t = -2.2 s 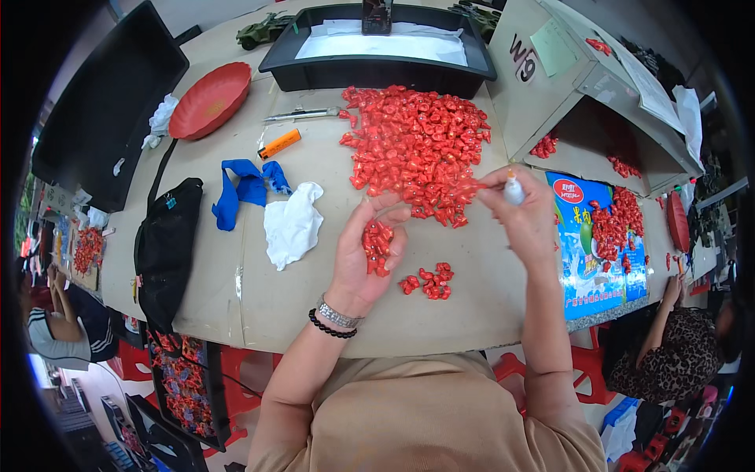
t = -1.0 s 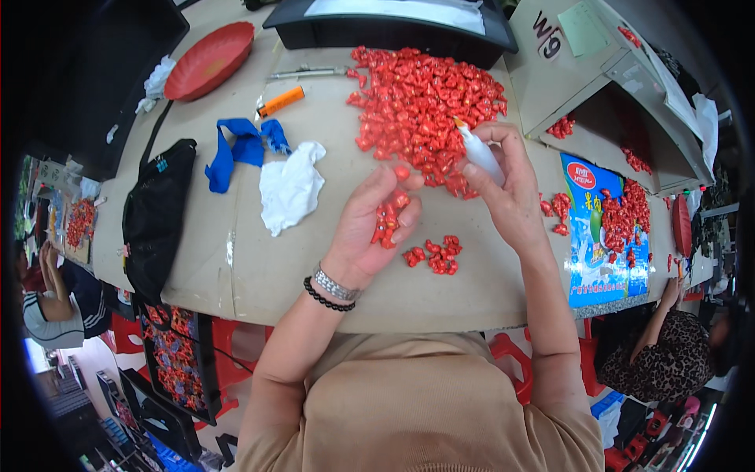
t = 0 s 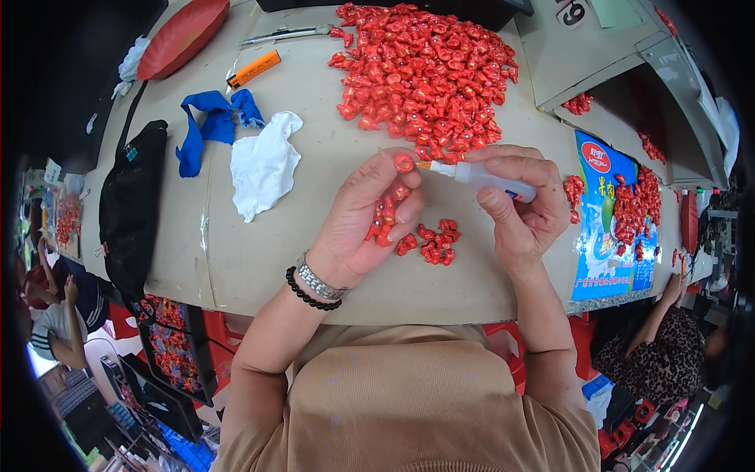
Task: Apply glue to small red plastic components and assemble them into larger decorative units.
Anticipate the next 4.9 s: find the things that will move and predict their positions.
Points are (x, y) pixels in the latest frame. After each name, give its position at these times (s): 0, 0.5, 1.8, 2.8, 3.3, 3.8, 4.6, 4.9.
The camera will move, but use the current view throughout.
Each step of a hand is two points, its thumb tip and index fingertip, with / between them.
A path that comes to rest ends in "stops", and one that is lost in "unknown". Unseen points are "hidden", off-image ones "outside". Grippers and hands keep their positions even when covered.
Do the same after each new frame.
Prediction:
right hand: (484, 187)/(493, 163) (476, 187)/(484, 167) (480, 185)/(489, 167) (482, 191)/(503, 168) (483, 187)/(493, 168) (493, 184)/(506, 162) (495, 169)/(502, 151) (498, 170)/(508, 153)

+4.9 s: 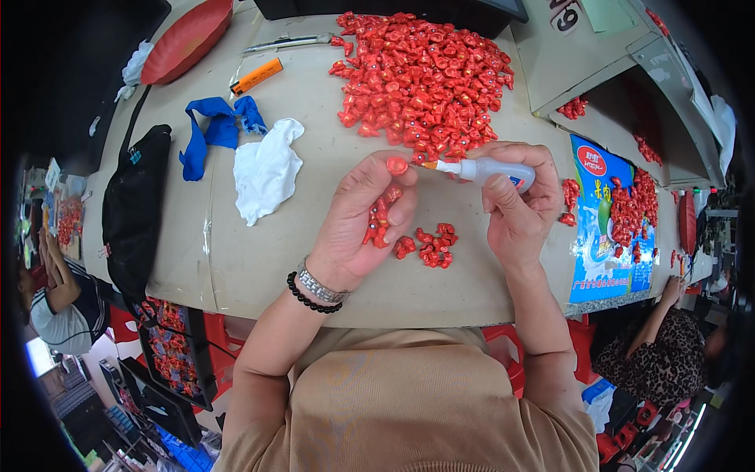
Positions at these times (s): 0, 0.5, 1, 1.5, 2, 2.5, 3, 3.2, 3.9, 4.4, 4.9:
white glue bottle with orange tip: (492, 172) (487, 175) (486, 174) (485, 175) (493, 176) (490, 175) (491, 179) (490, 180) (487, 180) (525, 150) (540, 195)
handful of red plastic pieces: (380, 217) (385, 221) (385, 221) (385, 221) (385, 222) (384, 221) (381, 220) (380, 220) (380, 220) (378, 214) (368, 207)
small red plastic piece: (396, 165) (405, 171) (407, 171) (406, 172) (406, 172) (404, 171) (400, 166) (399, 165) (398, 164) (392, 157) (379, 147)
left hand: (369, 159)/(400, 163) (383, 164)/(407, 164) (385, 166)/(408, 168) (385, 165)/(408, 168) (384, 164)/(408, 162) (381, 167)/(406, 162) (378, 163)/(404, 157) (378, 160)/(404, 153) (376, 161)/(404, 154) (367, 153)/(398, 157) (341, 138)/(378, 155)
right hand: (493, 174)/(502, 157) (485, 179)/(496, 158) (485, 178)/(493, 158) (483, 181)/(493, 160) (491, 181)/(502, 161) (488, 178)/(500, 160) (489, 183)/(500, 163) (488, 184)/(499, 164) (485, 184)/(494, 165) (520, 161)/(534, 134) (490, 206)/(502, 183)

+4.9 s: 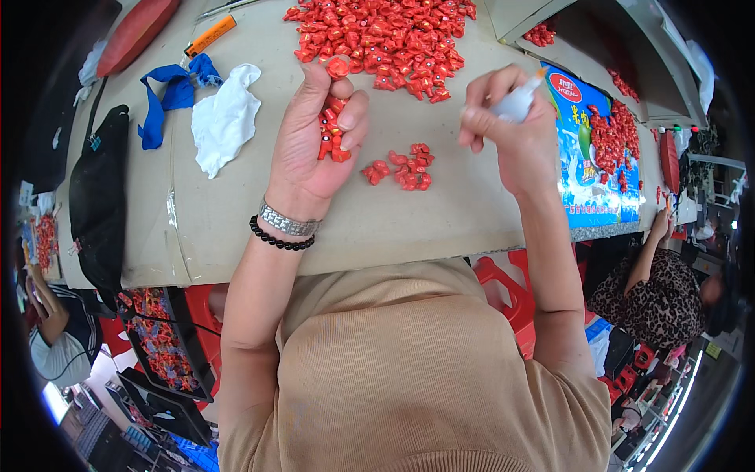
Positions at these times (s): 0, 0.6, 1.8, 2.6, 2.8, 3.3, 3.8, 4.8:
white glue bottle with orange tip: (517, 101) (448, 167) (433, 75) (467, 76) (462, 75) (457, 77) (446, 88) (438, 96)
handful of red plastic pieces: (333, 130) (338, 131) (342, 136) (357, 147) stops
small red plastic piece: (339, 67) (347, 63) (349, 80) (385, 90) (390, 94) (394, 97) (388, 103) (385, 106)
small red plastic piece: hidden hidden (382, 91) (408, 82) (405, 87) (402, 88) (395, 95) (390, 99)
left hand: (297, 64)/(338, 75) (315, 68)/(351, 70) (323, 83)/(350, 81) (366, 90)/(379, 92) (375, 92)/(385, 94) (379, 93)/(384, 103) (378, 100)/(381, 110) (375, 103)/(379, 109)
right hand: (465, 117)/(475, 94) (442, 167)/(437, 152) (390, 96)/(387, 84) (413, 83)/(419, 73) (413, 80)/(413, 73) (409, 84)/(411, 80) (397, 97)/(402, 92) (392, 102)/(399, 97)

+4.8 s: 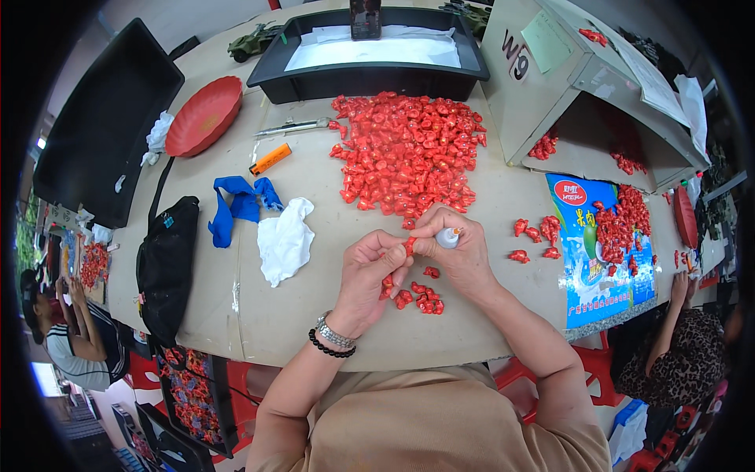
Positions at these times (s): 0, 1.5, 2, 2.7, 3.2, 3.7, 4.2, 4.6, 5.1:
white glue bottle with orange tip: (448, 237) (448, 237) (448, 237) (448, 236) (454, 238) (456, 244) (455, 258) (448, 252) (512, 206)
handful of red plastic pieces: (387, 284) (387, 285) (386, 285) (386, 284) (387, 283) (375, 257) (369, 262) (365, 258) (370, 277)
small red plastic piece: (408, 248) (409, 248) (408, 248) (408, 248) (410, 242) (403, 234) (402, 243) (395, 238) (470, 216)
small red plastic piece: (412, 242) (412, 241) (411, 241) (411, 241) (415, 237) (414, 238) (411, 246) (404, 240) (476, 212)
right hand: (414, 244)/(418, 240) (413, 244)/(416, 238) (413, 244)/(415, 238) (413, 244)/(415, 238) (417, 242)/(420, 230) (416, 247)/(422, 231) (412, 255)/(419, 241) (409, 247)/(416, 237) (488, 216)/(491, 211)

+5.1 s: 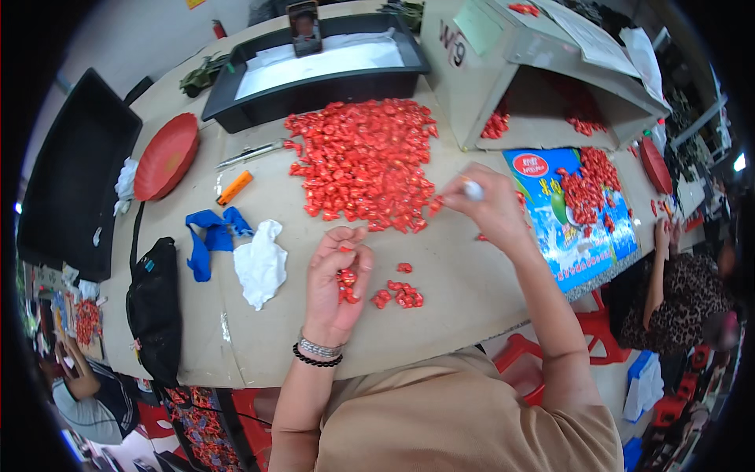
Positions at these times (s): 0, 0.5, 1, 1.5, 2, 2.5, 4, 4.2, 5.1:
white glue bottle with orange tip: (473, 190) (510, 206) (430, 187) (419, 198) (428, 204) stops
small red plastic piece: hidden (355, 254) (354, 236) (351, 232) (351, 235) (349, 240) (354, 238) (352, 241) (358, 237)
left hand: (345, 244)/(352, 229) (330, 234)/(362, 244) (342, 231)/(361, 220) (338, 235)/(351, 226) (327, 234)/(357, 239) (324, 232)/(359, 247) (329, 232)/(358, 245) (329, 231)/(358, 248) (340, 238)/(355, 233)
right hand: (452, 204)/(453, 198) (495, 218)/(495, 211) (418, 209)/(415, 173) (412, 212)/(419, 184) (433, 208)/(433, 192) (431, 207)/(430, 193) stops

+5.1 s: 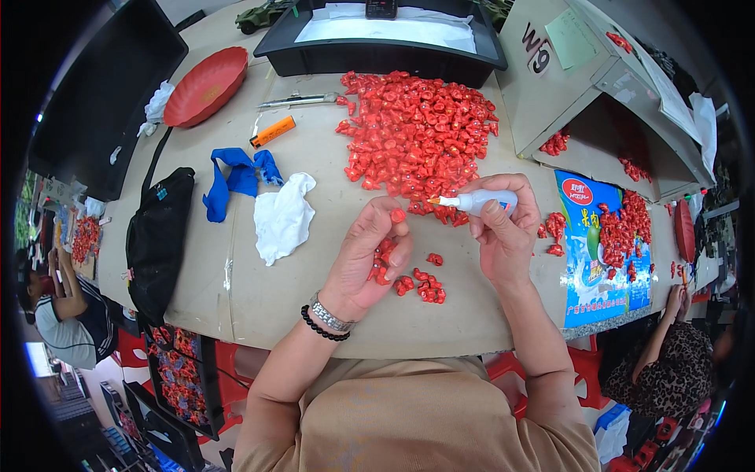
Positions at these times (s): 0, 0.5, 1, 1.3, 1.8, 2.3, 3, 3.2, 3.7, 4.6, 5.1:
white glue bottle with orange tip: (480, 203) (483, 203) (479, 207) (475, 213) (469, 216) (466, 218) (466, 218) (467, 217) stops
left hand: (378, 211)/(394, 210) (380, 209)/(397, 213) (373, 205)/(399, 221) (372, 205)/(397, 225) (372, 205)/(397, 219) (372, 205)/(397, 223) (372, 204)/(399, 219) (372, 206)/(400, 220) (372, 206)/(396, 217) (385, 213)/(396, 204) (388, 217)/(400, 207)

